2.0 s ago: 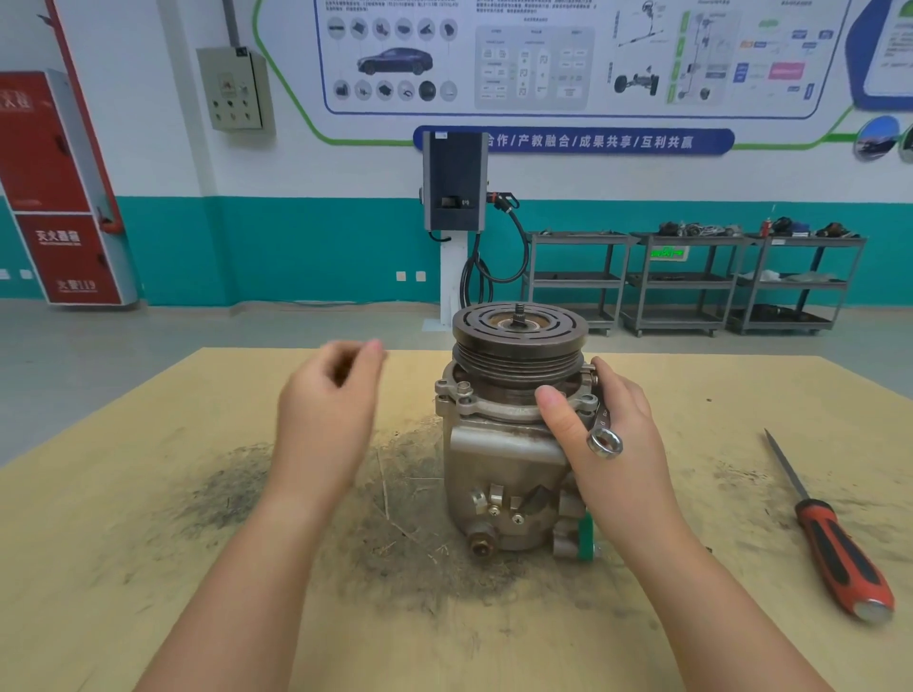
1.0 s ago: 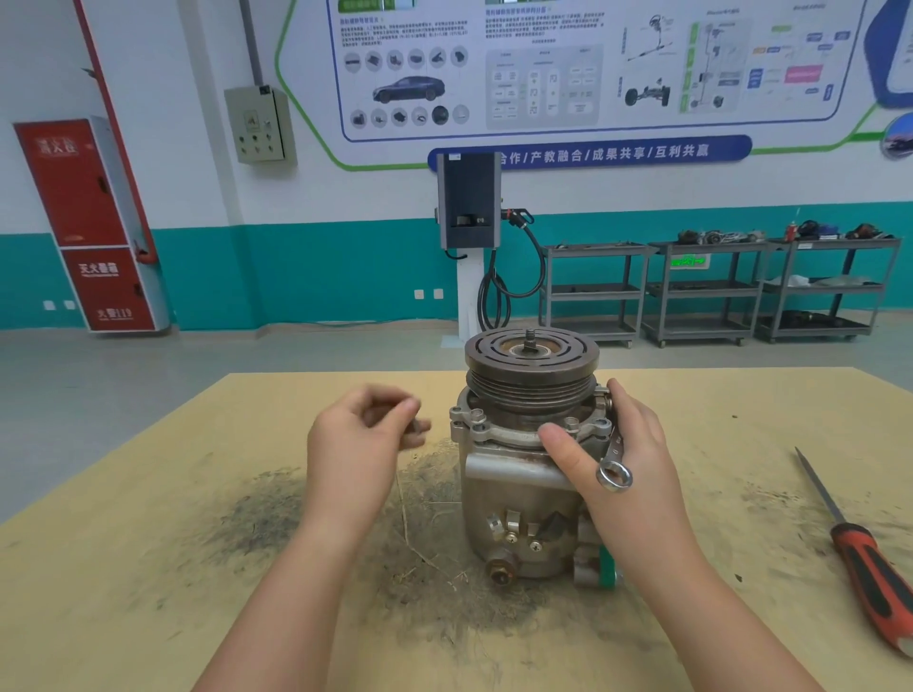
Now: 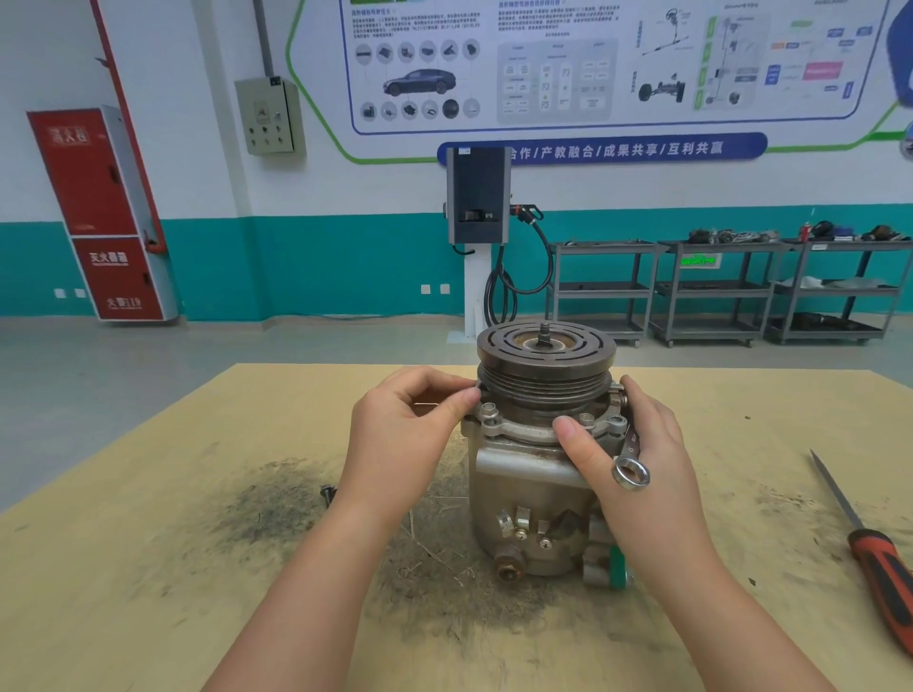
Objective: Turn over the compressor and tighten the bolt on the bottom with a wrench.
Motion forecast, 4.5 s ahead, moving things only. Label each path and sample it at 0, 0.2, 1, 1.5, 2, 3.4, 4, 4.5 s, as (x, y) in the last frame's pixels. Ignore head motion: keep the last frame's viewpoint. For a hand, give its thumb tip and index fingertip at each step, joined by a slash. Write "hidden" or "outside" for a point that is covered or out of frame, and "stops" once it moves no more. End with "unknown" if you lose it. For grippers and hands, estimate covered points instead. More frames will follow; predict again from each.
silver offset ring wrench: (628, 451) (628, 452) (684, 428) (658, 490) (651, 498) stops
short steel bolt: (478, 390) (472, 393) (588, 433) stops
short steel bolt: hidden hidden hidden hidden (333, 491) (509, 429) (656, 411) (656, 411)
short steel bolt: hidden hidden hidden hidden hidden hidden (376, 513) (451, 377)
left hand: (473, 392)/(480, 390) (465, 386)/(471, 372) (541, 462)/(502, 364) (353, 444)/(371, 436) (326, 468)/(337, 469) (484, 421)/(489, 410) (370, 511)/(388, 505) (447, 381)/(449, 362)
right hand: (566, 428)/(609, 365) (566, 431)/(607, 368) (630, 423)/(635, 379) (579, 481)/(593, 408) (575, 501)/(595, 416) (572, 494)/(601, 413) stops

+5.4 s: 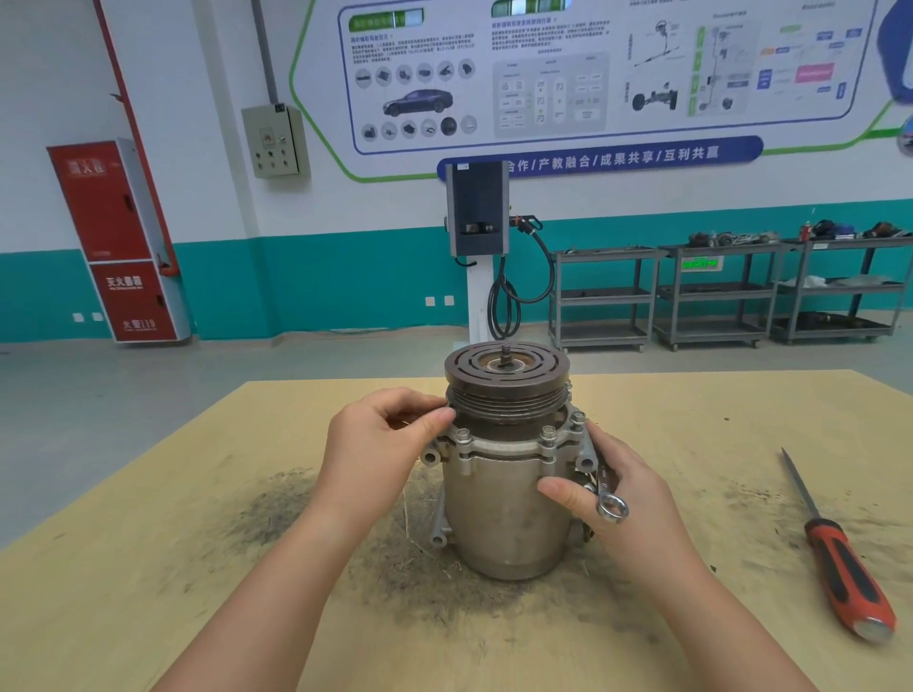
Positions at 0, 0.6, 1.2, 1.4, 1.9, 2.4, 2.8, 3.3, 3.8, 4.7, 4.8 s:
metal compressor with pulley: (506, 462) (507, 461) (517, 448) stops
silver offset ring wrench: (603, 488) (605, 486) (622, 482) (633, 494) (621, 480) stops
short steel bolt: (444, 414) (566, 422) stops
short steel bolt: hidden hidden hidden hidden (372, 478) (480, 412) (486, 423) stops
left hand: (445, 411)/(449, 402) (471, 435)/(435, 378) (581, 478)/(444, 432) (453, 443)/(448, 459) (376, 476)/(381, 476) (477, 416)/(481, 413) (480, 426)/(486, 432) (486, 422)/(490, 419) (362, 455)/(369, 449) (453, 400)/(457, 398) (456, 405)/(460, 406)
right hand: (537, 491)/(560, 419) (540, 490)/(565, 418) (575, 466)/(590, 440) (580, 460)/(575, 443) (565, 470)/(556, 433) (564, 463)/(551, 434) (553, 455)/(551, 436) (564, 460)/(551, 433) (568, 462)/(553, 440) (560, 459)/(555, 424) (563, 459)/(555, 424)

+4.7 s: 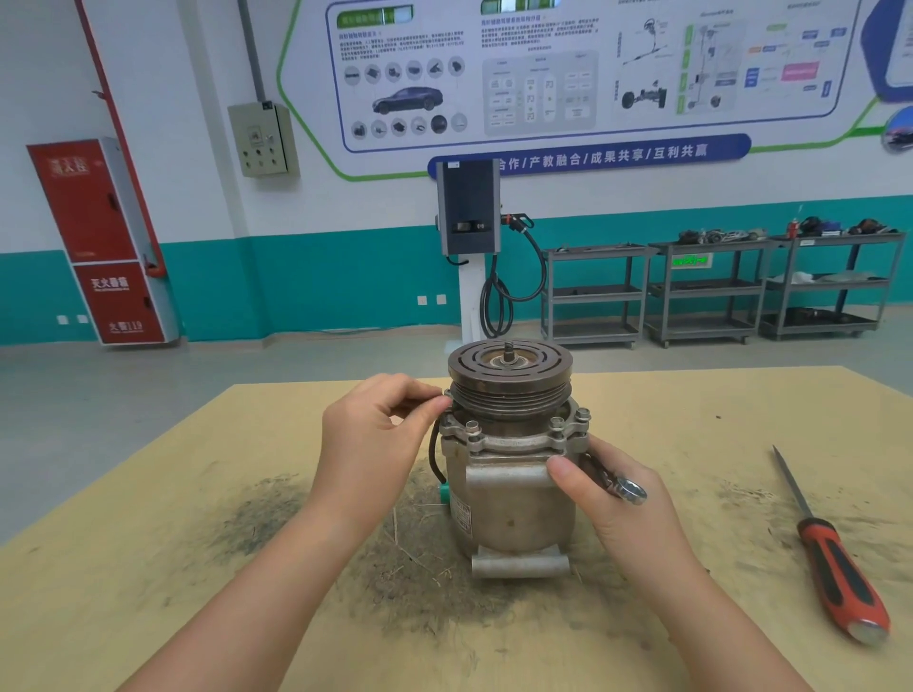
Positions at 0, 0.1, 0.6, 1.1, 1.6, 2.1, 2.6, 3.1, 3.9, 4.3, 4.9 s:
metal compressor with pulley: (511, 458) (510, 458) (510, 458) (511, 457) (514, 457) (515, 457) (514, 456) (514, 455) (517, 455) (508, 461) (478, 446)
silver offset ring wrench: (608, 478) (610, 478) (611, 478) (617, 475) (612, 483) (604, 485) (604, 481) (604, 479) (609, 474) (683, 463) (612, 367)
short steel bolt: (447, 395) (449, 402) (454, 412) (543, 428) stops
short steel bolt: hidden hidden hidden hidden (321, 529) (334, 524) (457, 415) (462, 416) (485, 416) stops
left hand: (440, 404)/(444, 402) (444, 409)/(447, 410) (454, 410)/(451, 416) (487, 422)/(470, 367) (466, 459)/(427, 405) (333, 522)/(345, 516) (456, 408)/(467, 395) (451, 416)/(463, 415) (514, 466)/(482, 374) (520, 479)/(411, 354) (522, 434)/(374, 377)
right hand: (550, 464)/(545, 427) (553, 465)/(545, 427) (555, 466)/(542, 435) (553, 462)/(546, 435) (543, 477)/(573, 409) (538, 493)/(566, 407) (534, 489)/(557, 415) (539, 491)/(560, 422) (545, 487)/(562, 415) (626, 422)/(617, 409) (599, 311)/(583, 333)

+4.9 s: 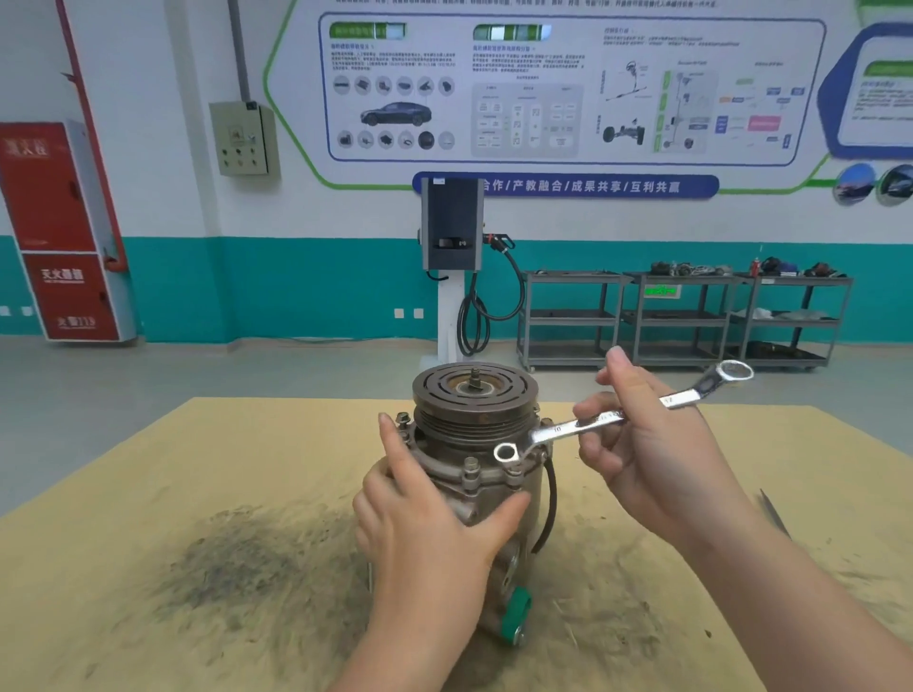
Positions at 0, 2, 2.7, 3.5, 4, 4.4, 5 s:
silver offset ring wrench: (625, 414) (617, 464) (606, 426) (615, 432) (604, 429) (620, 441) (580, 579)
left hand: (522, 480)/(361, 410) (492, 519)/(380, 423) (499, 529)/(376, 425) (504, 532)/(403, 430) (499, 526)/(399, 429) (506, 530)/(409, 434) (507, 535)/(409, 434)
right hand: (615, 353)/(592, 373) (541, 428)/(501, 436) (605, 410)/(604, 400) (612, 421)/(612, 407) (607, 411)/(604, 405) (622, 412)/(602, 419) (522, 517)/(509, 511)

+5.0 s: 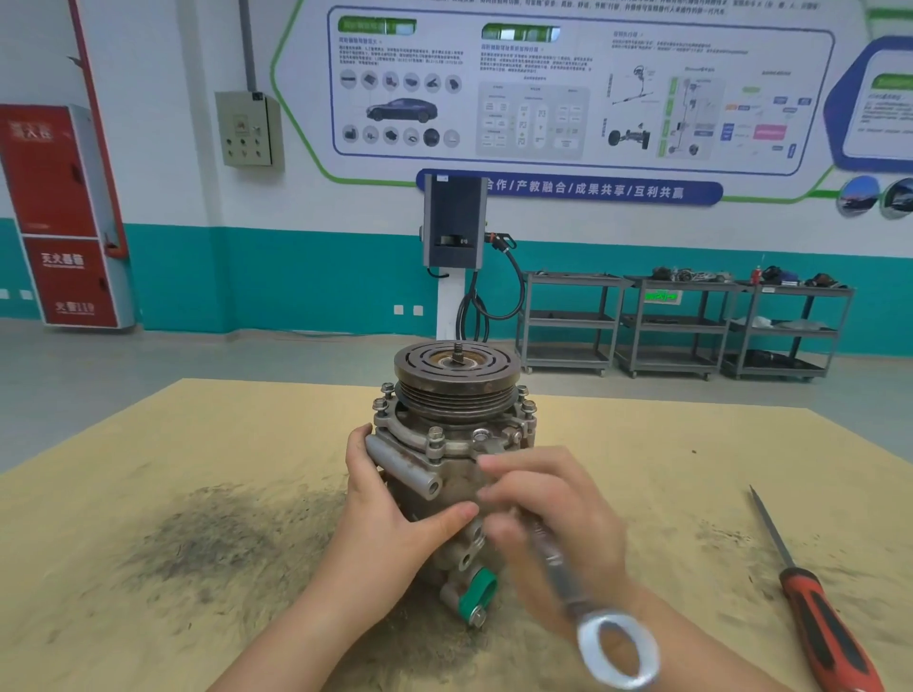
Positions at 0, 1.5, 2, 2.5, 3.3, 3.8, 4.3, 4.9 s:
silver offset ring wrench: (549, 549) (598, 407) (604, 451) (584, 445) (636, 461) (417, 522) (609, 435) (495, 556)
short steel bolt: (481, 438) (483, 436) (472, 439) (449, 448) (483, 460) (491, 455) stops
left hand: (484, 513)/(390, 410) (457, 482)/(366, 402) (463, 479)/(388, 414) (447, 479)/(395, 422) (466, 494)/(392, 447) (445, 493)/(391, 439) (465, 496)/(392, 445) (464, 502)/(391, 444)
right hand: (492, 483)/(481, 480) (587, 395)/(603, 373) (558, 420)/(551, 409) (538, 420)/(525, 396) (620, 429)/(629, 427) (422, 462)/(418, 459) (607, 423)/(603, 404) (450, 495)/(438, 480)

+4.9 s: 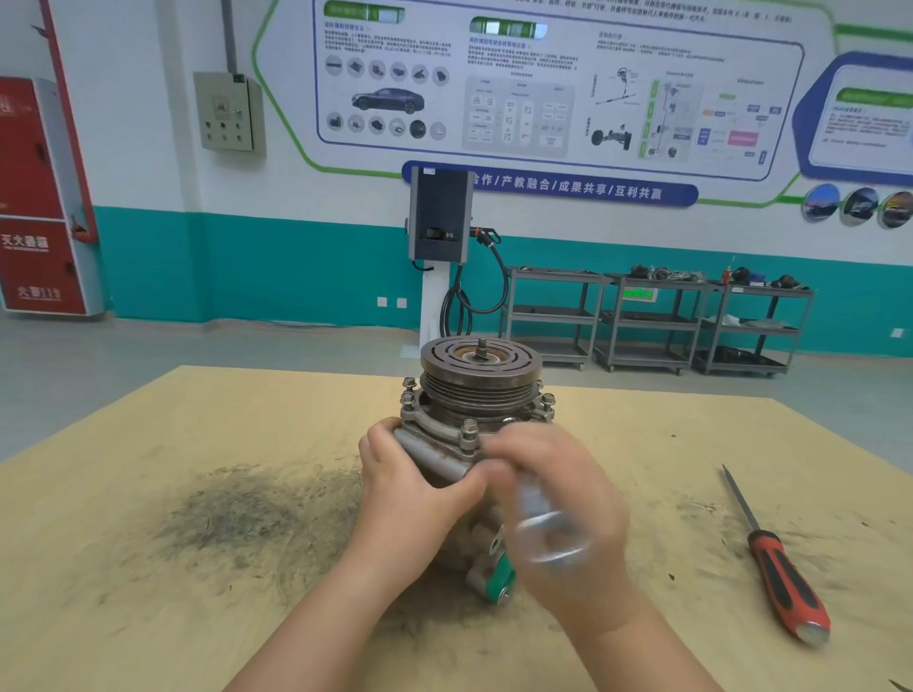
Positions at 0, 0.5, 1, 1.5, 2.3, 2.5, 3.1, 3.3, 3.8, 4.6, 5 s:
metal compressor with pulley: (475, 459) (476, 460) (477, 457) (495, 464) (485, 469) (479, 470) stops
silver offset ring wrench: (535, 502) (607, 420) (499, 520) (649, 421) (633, 511) (502, 516) (635, 416) (639, 417) (676, 452) (625, 416) (520, 522)
left hand: (484, 472)/(413, 423) (487, 465)/(411, 415) (469, 465)/(407, 422) (483, 445)/(415, 438) (485, 456)/(429, 380) (490, 464)/(426, 380) (484, 480)/(415, 373) (487, 493)/(412, 373) (501, 512)/(417, 372) (504, 505)/(420, 369) (500, 500)/(425, 373)
right hand: (497, 454)/(483, 444) (601, 414)/(598, 399) (482, 460)/(471, 449) (649, 409)/(645, 396) (579, 442)/(550, 441) (497, 456)/(497, 443) (622, 396)/(629, 374) (625, 394)/(655, 368) (666, 413)/(650, 415) (625, 403)/(618, 396) (496, 461)/(493, 461)

